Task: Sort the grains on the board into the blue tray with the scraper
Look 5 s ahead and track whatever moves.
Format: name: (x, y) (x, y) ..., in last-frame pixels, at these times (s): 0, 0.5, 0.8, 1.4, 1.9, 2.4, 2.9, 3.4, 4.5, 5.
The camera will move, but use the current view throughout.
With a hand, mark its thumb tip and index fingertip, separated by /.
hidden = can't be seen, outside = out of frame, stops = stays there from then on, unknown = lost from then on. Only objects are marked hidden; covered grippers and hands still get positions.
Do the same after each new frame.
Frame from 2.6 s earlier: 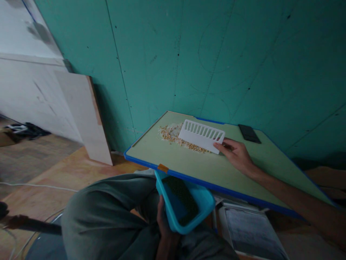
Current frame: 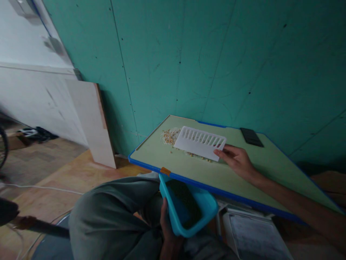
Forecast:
white slotted plastic scraper: (200, 143) (200, 143) (199, 144) (197, 146) (197, 148) (196, 151) (196, 153) (196, 153) (195, 157) (195, 158)
batch of yellow grains: (195, 155) (193, 153) (193, 155) (193, 158) (193, 160) (193, 162) (193, 164) (193, 165) (193, 169) (193, 171)
right hand: (213, 151)/(211, 149) (213, 150)/(210, 149) (212, 151)/(210, 149) (211, 153)/(208, 151) (211, 155)/(207, 153) (211, 157)/(206, 153) (211, 158)/(207, 155) (211, 159)/(207, 157) (212, 162)/(207, 160) (211, 163)/(207, 161)

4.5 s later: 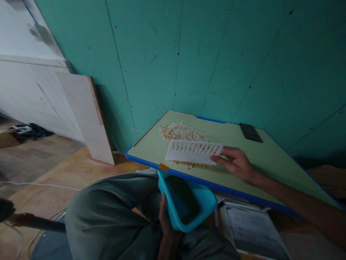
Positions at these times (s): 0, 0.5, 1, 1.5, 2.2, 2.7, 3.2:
batch of yellow grains: (192, 165) (192, 167) (192, 168) (192, 169) stops

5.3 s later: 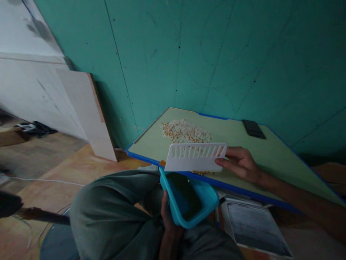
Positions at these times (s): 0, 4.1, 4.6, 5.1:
white slotted plastic scraper: (195, 157) (193, 157) (201, 145) (249, 137)
right hand: (215, 161)/(210, 161) (213, 167)/(208, 163) (218, 153)/(216, 150) (260, 145)/(268, 138)

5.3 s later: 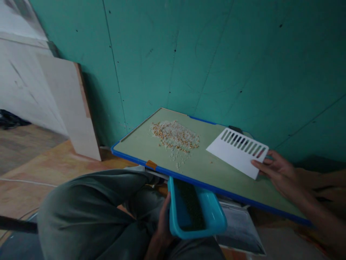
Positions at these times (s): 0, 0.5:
white slotted plastic scraper: (238, 152) (237, 160)
right hand: (249, 159)/(256, 154) (251, 167)/(256, 162)

